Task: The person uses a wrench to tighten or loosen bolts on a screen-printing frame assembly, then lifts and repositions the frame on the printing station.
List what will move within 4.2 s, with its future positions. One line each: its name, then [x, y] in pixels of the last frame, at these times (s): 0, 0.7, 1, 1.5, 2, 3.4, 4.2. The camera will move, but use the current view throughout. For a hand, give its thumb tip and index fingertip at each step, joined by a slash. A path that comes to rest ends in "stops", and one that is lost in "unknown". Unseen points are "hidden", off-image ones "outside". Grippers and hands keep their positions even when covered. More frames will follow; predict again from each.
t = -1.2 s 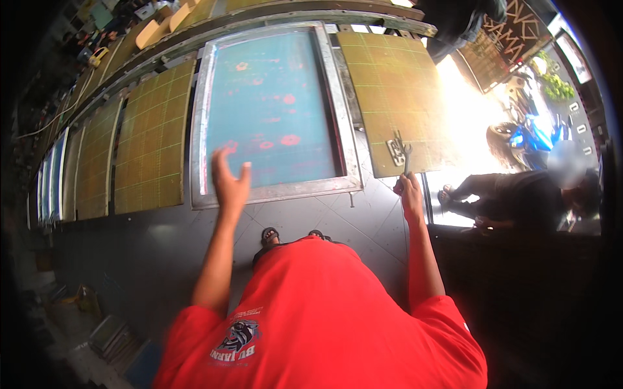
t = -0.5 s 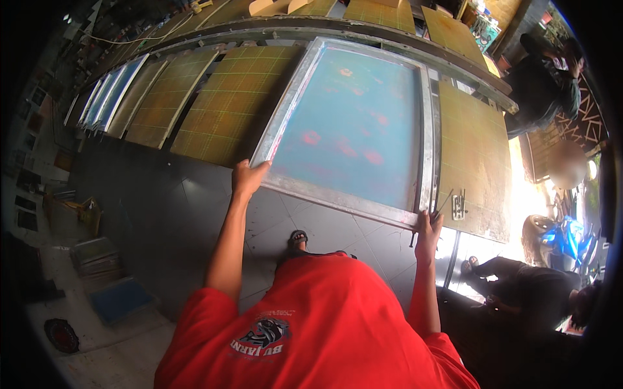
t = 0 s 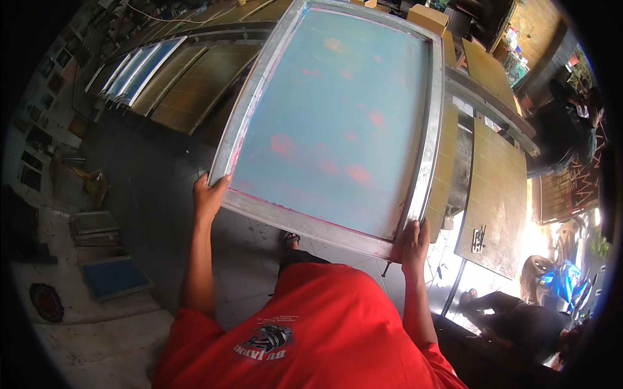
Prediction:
aluminum screen-printing frame with light blue mesh and pink spots: [336, 119] [219, 71] [210, 74] stops
metal wrench: [426, 202] [278, 121] [257, 119] [322, 165] [328, 187] [359, 247] [338, 297]
left hand: [226, 177]/[225, 177] [190, 123]/[197, 127] [183, 122]/[188, 121] [188, 120]/[191, 120] [184, 115]/[187, 116] [178, 113]/[182, 118] [264, 171]/[261, 171]
right hand: [419, 221]/[411, 221] [267, 128]/[271, 127] [253, 128]/[253, 127] [312, 177]/[314, 172] [317, 197]/[320, 194] [349, 253]/[353, 247] [329, 297]/[334, 293]

